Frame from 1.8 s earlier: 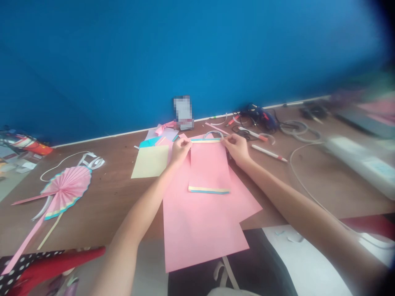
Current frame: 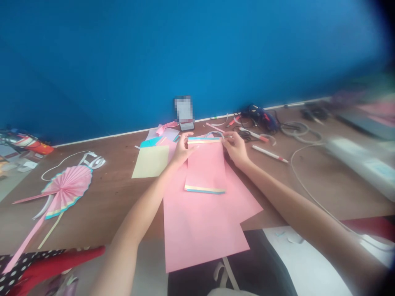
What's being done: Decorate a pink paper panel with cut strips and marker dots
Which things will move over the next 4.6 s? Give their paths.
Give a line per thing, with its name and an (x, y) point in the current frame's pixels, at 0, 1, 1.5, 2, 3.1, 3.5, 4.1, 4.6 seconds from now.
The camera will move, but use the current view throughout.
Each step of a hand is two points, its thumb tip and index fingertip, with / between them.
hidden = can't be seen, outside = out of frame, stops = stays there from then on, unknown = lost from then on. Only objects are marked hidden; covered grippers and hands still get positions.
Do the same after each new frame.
pink paper panel with striped edges: (206, 165) (203, 162) (199, 167) (200, 167) (198, 166) stops
right hand: (222, 141)/(224, 137) (223, 140)/(224, 137) (220, 146)/(219, 140) (220, 145)/(218, 141) (220, 144)/(215, 144) stops

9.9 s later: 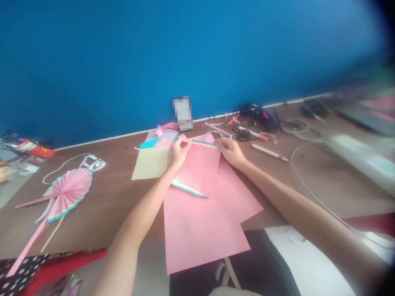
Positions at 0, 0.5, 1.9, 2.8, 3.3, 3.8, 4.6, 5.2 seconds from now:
pink paper panel with striped edges: (198, 168) (198, 168) (197, 169) (210, 168) (220, 183) (220, 182) (216, 162) (220, 166)
thin yellow paper strip: (204, 145) (204, 145) (202, 145) (206, 142) (201, 159) (198, 162) (195, 155) (198, 162)
left hand: (191, 142)/(190, 144) (190, 142)/(189, 144) (190, 143)/(187, 144) (193, 142)/(196, 143) (196, 143)/(203, 149) (209, 152)/(207, 159) (198, 143)/(198, 152) (204, 149)/(201, 158)
right hand: (219, 145)/(214, 145) (219, 145)/(214, 145) (218, 147)/(213, 146) (222, 139)/(220, 140) (213, 149)/(215, 149) (211, 153)/(211, 150) (217, 146)/(214, 143) (211, 148)/(209, 147)

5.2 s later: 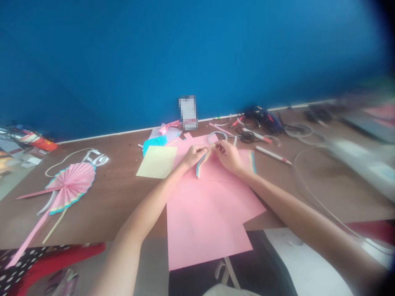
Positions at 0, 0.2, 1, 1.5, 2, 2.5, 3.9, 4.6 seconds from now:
left hand: (209, 149)/(205, 157) (209, 147)/(202, 156) (210, 147)/(211, 152) (208, 149)/(209, 152) (208, 148)/(207, 153) (208, 147)/(207, 153) (208, 145)/(206, 152) (204, 142)/(199, 150)
right hand: (216, 148)/(214, 147) (217, 149)/(213, 150) (216, 149)/(214, 150) (215, 150)/(211, 152) (215, 151)/(210, 153) (216, 151)/(210, 153) (216, 149)/(212, 149) (214, 155)/(211, 158)

